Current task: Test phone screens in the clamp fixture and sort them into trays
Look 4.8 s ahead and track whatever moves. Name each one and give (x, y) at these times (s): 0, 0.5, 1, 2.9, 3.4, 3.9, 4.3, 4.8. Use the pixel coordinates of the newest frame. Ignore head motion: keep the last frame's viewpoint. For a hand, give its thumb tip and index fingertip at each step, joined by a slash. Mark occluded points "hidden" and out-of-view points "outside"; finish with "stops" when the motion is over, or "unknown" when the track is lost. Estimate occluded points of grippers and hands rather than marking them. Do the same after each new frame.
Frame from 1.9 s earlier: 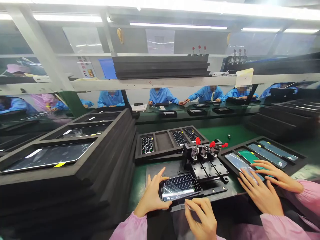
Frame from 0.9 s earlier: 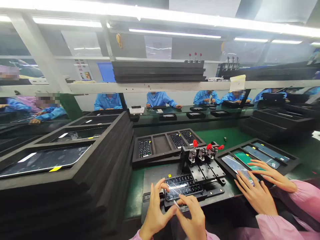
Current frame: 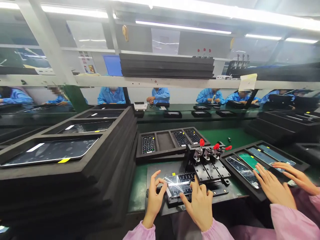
red-handled clamp lever: (202, 143) (202, 143) (205, 164) (198, 162) stops
left hand: (165, 181)/(161, 172) (164, 181)/(160, 172) (165, 182)/(161, 174) (173, 190)/(170, 170) (178, 140)/(179, 135) (187, 142)/(186, 133) (187, 142)/(186, 133) (185, 139)/(184, 132)
right hand: (183, 193)/(191, 188) (195, 197)/(197, 186) (202, 169)/(204, 157) unknown

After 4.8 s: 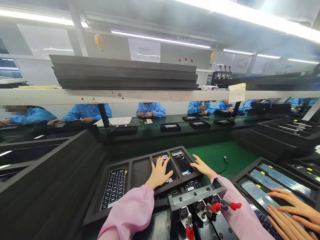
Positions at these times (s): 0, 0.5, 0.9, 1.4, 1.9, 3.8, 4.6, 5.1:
red-handled clamp lever: (190, 233) (190, 233) (190, 233) (190, 233) (192, 199) stops
left hand: (171, 171)/(170, 159) (167, 167)/(161, 159) (164, 164)/(159, 156) outside outside (154, 174)/(155, 163) (151, 210)/(150, 196) (149, 208)/(147, 201)
right hand: (192, 163)/(193, 155) (186, 161)/(185, 154) (190, 147)/(186, 146) (241, 215)/(238, 221) outside/(207, 221) unknown

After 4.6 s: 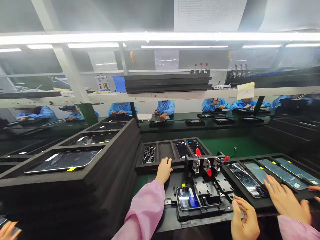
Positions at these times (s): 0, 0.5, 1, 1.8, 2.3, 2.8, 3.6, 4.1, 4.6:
phone with yellow tab: (197, 197) (197, 197) (197, 197) (208, 196) (202, 192) (202, 192) (202, 192) (206, 196) (205, 197)
black sliding fixture carriage: (199, 209) (199, 209) (199, 209) (211, 207) (208, 206) (208, 206) (208, 206) (209, 207) (207, 210)
red-handled clamp lever: (209, 172) (209, 172) (209, 172) (215, 162) stops
red-handled clamp lever: (226, 158) (226, 158) (226, 158) (227, 172) (219, 170) (219, 170) (219, 170) (220, 169) (222, 170)
left hand: (173, 166)/(172, 160) (172, 166)/(170, 162) (176, 183)/(175, 168) (194, 220)/(193, 188) (181, 166)/(183, 161) (179, 147)/(180, 143) (188, 203)/(186, 185) (198, 218)/(192, 182) (197, 218)/(192, 184)

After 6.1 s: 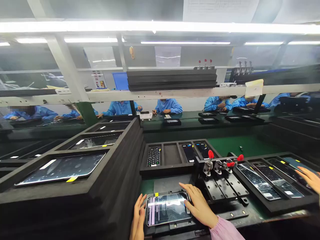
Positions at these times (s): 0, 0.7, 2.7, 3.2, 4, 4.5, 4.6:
phone with yellow tab: (169, 209) (161, 210) (171, 154) stops
phone with yellow tab: (189, 153) (189, 153) hidden (178, 203) (173, 208) (198, 204) (199, 205)
black sliding fixture carriage: (170, 224) (151, 215) (151, 215) (151, 215) (171, 229) (209, 227) (210, 227)
left hand: (138, 205)/(141, 195) (141, 210)/(143, 197) (141, 213)/(143, 197) (143, 207)/(147, 197) (161, 192)/(162, 197) (188, 195)/(189, 201) (186, 192)/(187, 199)
right hand: (187, 201)/(181, 186) (167, 230)/(154, 192) (170, 143)/(172, 140) (175, 217)/(167, 209) (184, 229)/(178, 216) (219, 164)/(216, 157) (213, 158)/(211, 150)

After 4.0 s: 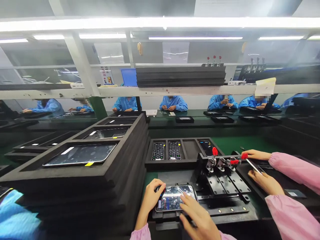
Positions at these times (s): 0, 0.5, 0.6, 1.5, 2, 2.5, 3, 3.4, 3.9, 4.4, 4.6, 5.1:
phone with yellow tab: (176, 198) (201, 197) (202, 197) (203, 194) (204, 193) (203, 196) (200, 195) (199, 195) (198, 195) (199, 194) (200, 192) (197, 191)
black sliding fixture carriage: (176, 211) (212, 213) (214, 214) (215, 207) (214, 205) (212, 208) (209, 207) (208, 207) (204, 201) stops
red-handled clamp lever: (215, 152) (215, 150) (215, 149) (213, 170) (214, 170) (220, 168) (217, 151) (218, 154) (213, 171) stops
left hand: (165, 182)/(166, 187) (191, 186)/(191, 192) (189, 184)/(189, 190) (194, 221)/(191, 179) (189, 217)/(191, 188) (188, 217)/(189, 190) (186, 217)/(188, 189) (185, 217)/(187, 190) (185, 218)/(186, 190) (188, 207)/(185, 181) (190, 186)/(190, 177) (188, 182)/(188, 176)
right hand: (186, 215)/(181, 204) (223, 160)/(220, 153) (217, 154)/(215, 146) (218, 175)/(217, 167) (217, 175)/(217, 170) (312, 192)/(298, 192) (223, 169)/(224, 162) (220, 161)/(219, 148) (217, 184)/(216, 171) (242, 202)/(238, 198) (215, 201)/(220, 196) (203, 197)/(202, 200)

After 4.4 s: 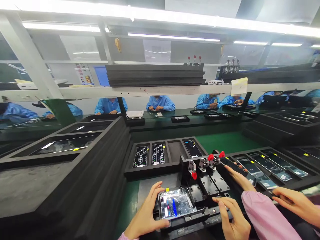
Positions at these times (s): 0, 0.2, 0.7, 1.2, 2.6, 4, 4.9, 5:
phone with yellow tab: (179, 203) (180, 202) (177, 201) (180, 203) (175, 194) (192, 205) stops
black sliding fixture carriage: (181, 218) (181, 218) (181, 218) (181, 218) hidden (199, 227) (196, 224) (196, 223)
red-handled clamp lever: (210, 157) (210, 157) (210, 157) (210, 157) (210, 157) (212, 159) (206, 174) (206, 174)
left hand: (168, 221)/(165, 191) (170, 197)/(171, 185) (168, 191)/(168, 185) (162, 192)/(162, 184) unknown
right hand: (221, 206)/(217, 202) (196, 209)/(201, 202) (183, 207)/(182, 211) (210, 190)/(211, 188) (212, 114)/(211, 115) (212, 162)/(209, 158) (214, 175)/(214, 178) (220, 177)/(221, 178)

